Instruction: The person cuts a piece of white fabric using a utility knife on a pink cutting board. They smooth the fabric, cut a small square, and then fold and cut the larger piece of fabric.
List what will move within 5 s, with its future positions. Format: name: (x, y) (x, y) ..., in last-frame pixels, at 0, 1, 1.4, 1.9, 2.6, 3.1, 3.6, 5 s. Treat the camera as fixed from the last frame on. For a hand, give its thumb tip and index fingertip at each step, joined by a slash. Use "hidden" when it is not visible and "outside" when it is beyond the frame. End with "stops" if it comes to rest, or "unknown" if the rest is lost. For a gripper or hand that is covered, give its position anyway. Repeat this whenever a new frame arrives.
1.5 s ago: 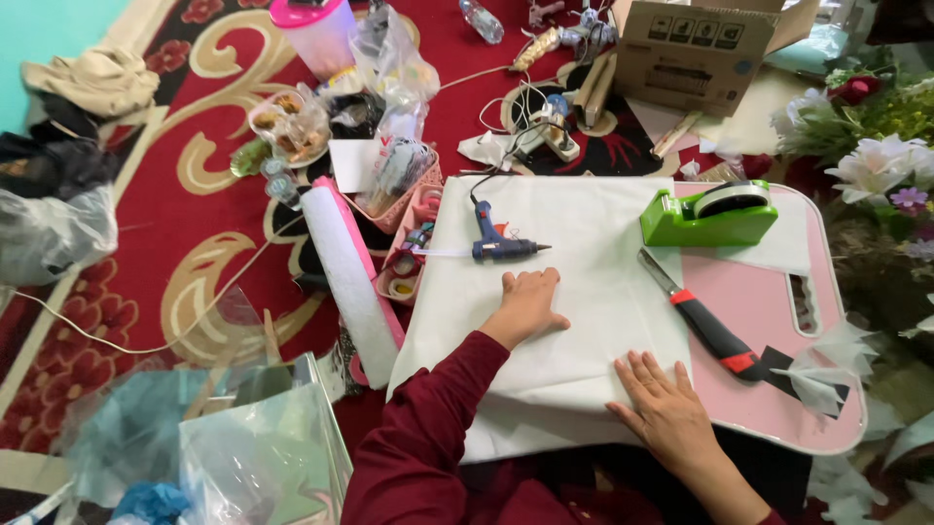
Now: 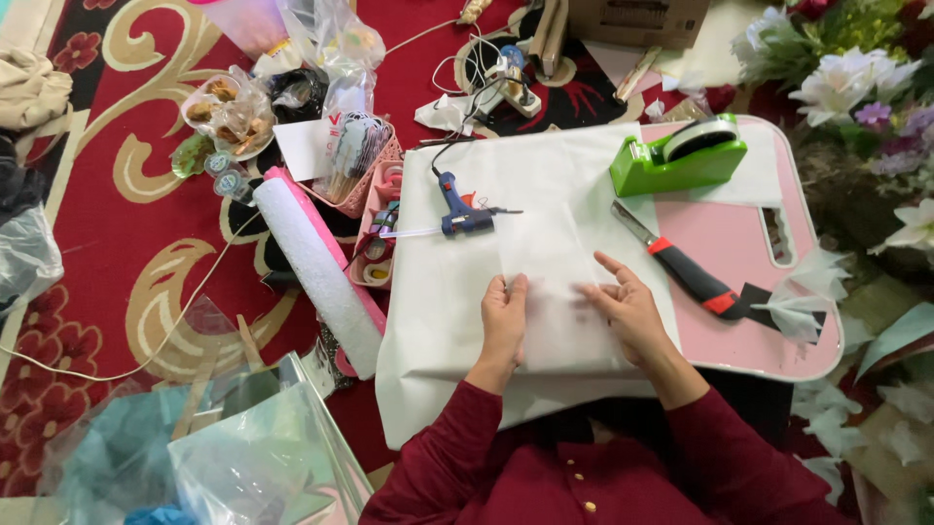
small translucent white fabric piece: (552, 284) (552, 297) (550, 292) (568, 294) (584, 300) stops
left hand: (517, 282)/(520, 285) (519, 290)/(508, 274) (514, 286)/(507, 274) (531, 275)/(539, 273) (588, 309)/(583, 277) (589, 308)/(582, 277) (588, 308)/(582, 277) (591, 321)/(581, 277)
right hand: (584, 288)/(598, 254) (588, 303)/(606, 263) (592, 302)/(611, 263) (606, 305)/(628, 267) (611, 300)/(633, 262) (609, 311)/(642, 258) (606, 326)/(647, 265) (609, 336)/(620, 289)

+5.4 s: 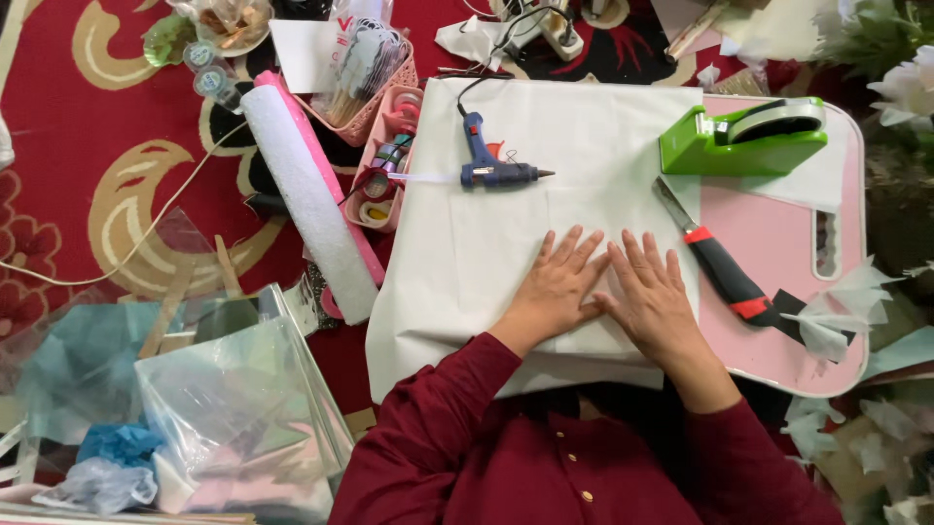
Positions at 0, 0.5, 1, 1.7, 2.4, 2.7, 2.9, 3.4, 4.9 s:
red and black utility knife: (712, 255) (712, 255) (712, 255) (712, 255) (712, 255) (712, 255) (712, 255) (728, 284) (655, 384)
left hand: (613, 306)/(611, 256) (617, 307)/(614, 256) (621, 308)/(612, 258) (619, 308)/(612, 256) (617, 308)/(611, 256) (618, 312)/(614, 256) (618, 314)/(614, 257) (621, 318)/(616, 258) (624, 349)/(630, 267)
right hand: (596, 295)/(611, 245) (677, 273)/(689, 238) (598, 234)/(593, 203) (573, 226)/(557, 198) (610, 269)/(607, 235) (612, 270)/(610, 235) (631, 264)/(630, 232) (712, 304)/(736, 270) (636, 405)/(665, 373)

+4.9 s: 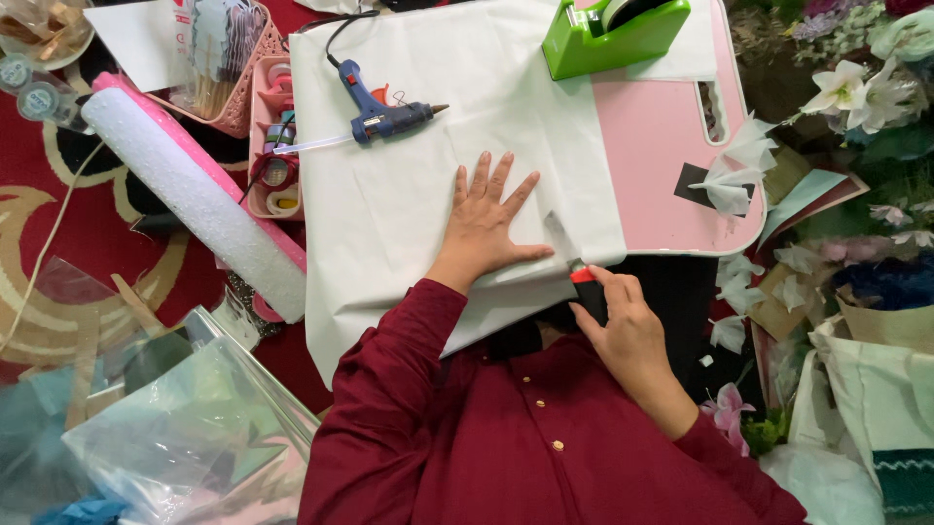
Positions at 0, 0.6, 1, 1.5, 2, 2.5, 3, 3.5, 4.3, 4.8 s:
red and black utility knife: (584, 280) (588, 272) (607, 287) (589, 248) (590, 252) (605, 257) (585, 222) (595, 222) (587, 200) (584, 180)
right hand: (575, 307)/(592, 268) (580, 299)/(598, 263) (598, 313)/(615, 274) (584, 276)/(593, 237) (589, 277)/(598, 237) (604, 282)/(613, 244) (587, 250)/(591, 212) (596, 247)/(602, 210) (589, 224)/(594, 189) (586, 203)/(591, 167)

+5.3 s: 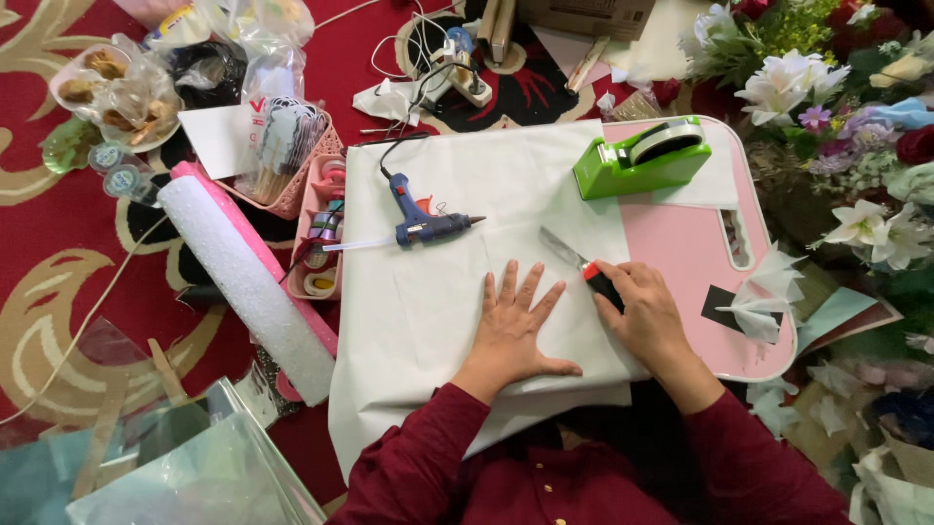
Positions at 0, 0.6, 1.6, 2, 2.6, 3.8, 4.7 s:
red and black utility knife: (594, 276) (600, 270) (597, 257) (606, 252) (611, 252) (595, 231) (595, 231)
small translucent white fabric piece: (562, 316) (562, 316) (562, 316) (562, 316) (562, 316) (562, 316) (556, 336)
left hand: (578, 380)/(563, 285) (577, 378)/(563, 284) (578, 379)/(562, 285) (580, 380)/(563, 286) (579, 381)/(564, 286) (580, 363)/(561, 289) (545, 315)/(555, 275)
right hand: (598, 299)/(598, 264) (607, 293)/(608, 259) (609, 277)/(603, 243) (617, 272)/(611, 238) (621, 272)/(616, 238) (606, 377)/(596, 355) (608, 386)/(606, 383)

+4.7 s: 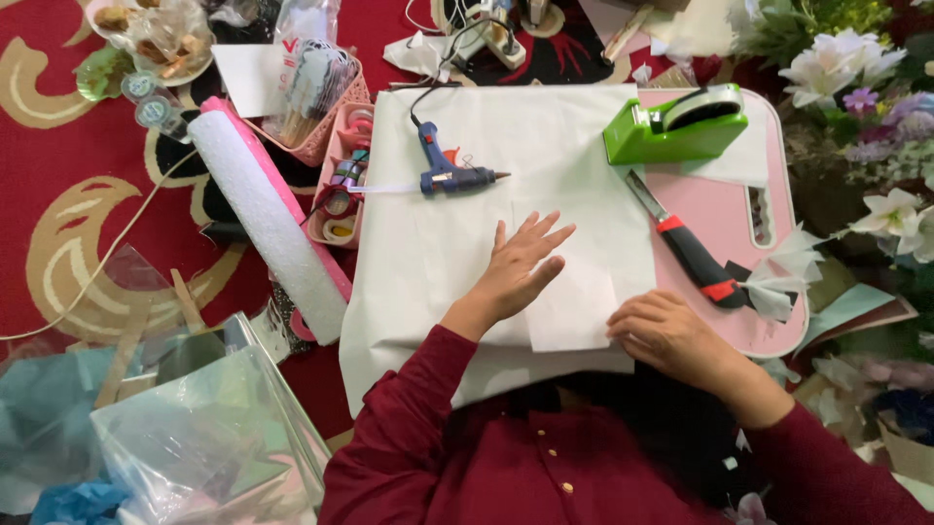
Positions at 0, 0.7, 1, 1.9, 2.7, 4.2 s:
small translucent white fabric piece: (569, 292) (568, 268) (568, 257) (568, 251) (569, 259) (590, 287)
left hand: (564, 261)/(577, 228) (541, 249)/(543, 234) (532, 231)/(537, 221) (526, 232)/(528, 222) (537, 240)/(538, 207) (568, 252)/(575, 259)
right hand: (617, 341)/(615, 338) (603, 242)/(603, 242) (592, 229)/(589, 220) (579, 220)/(576, 197) (579, 226)/(579, 220) (589, 237)/(575, 225)

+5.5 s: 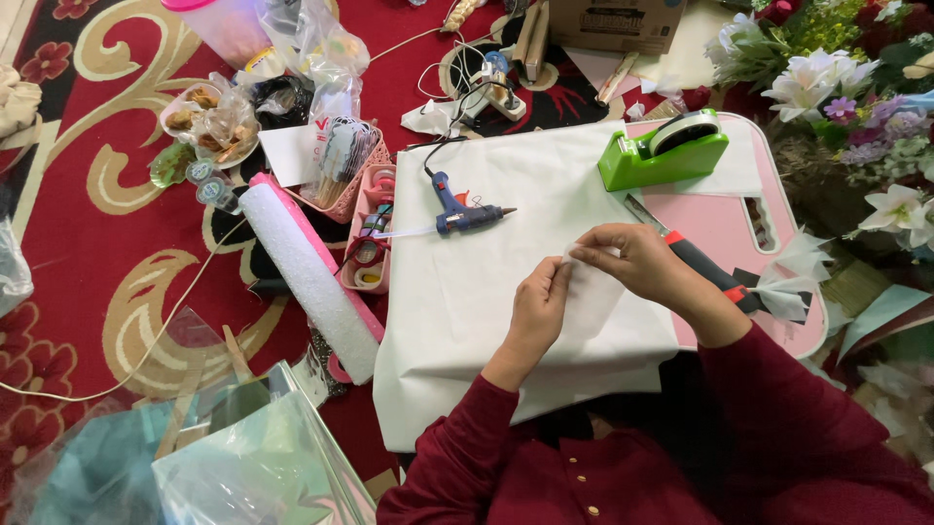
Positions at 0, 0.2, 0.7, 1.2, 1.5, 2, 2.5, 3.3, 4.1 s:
right hand: (576, 252)/(571, 256) (573, 254)/(570, 253) (583, 251)/(577, 233) (593, 264)/(593, 256) (591, 270)/(590, 267) (592, 268)/(589, 264) (590, 270)/(587, 266) (592, 268)/(589, 263) (577, 282)/(576, 242)

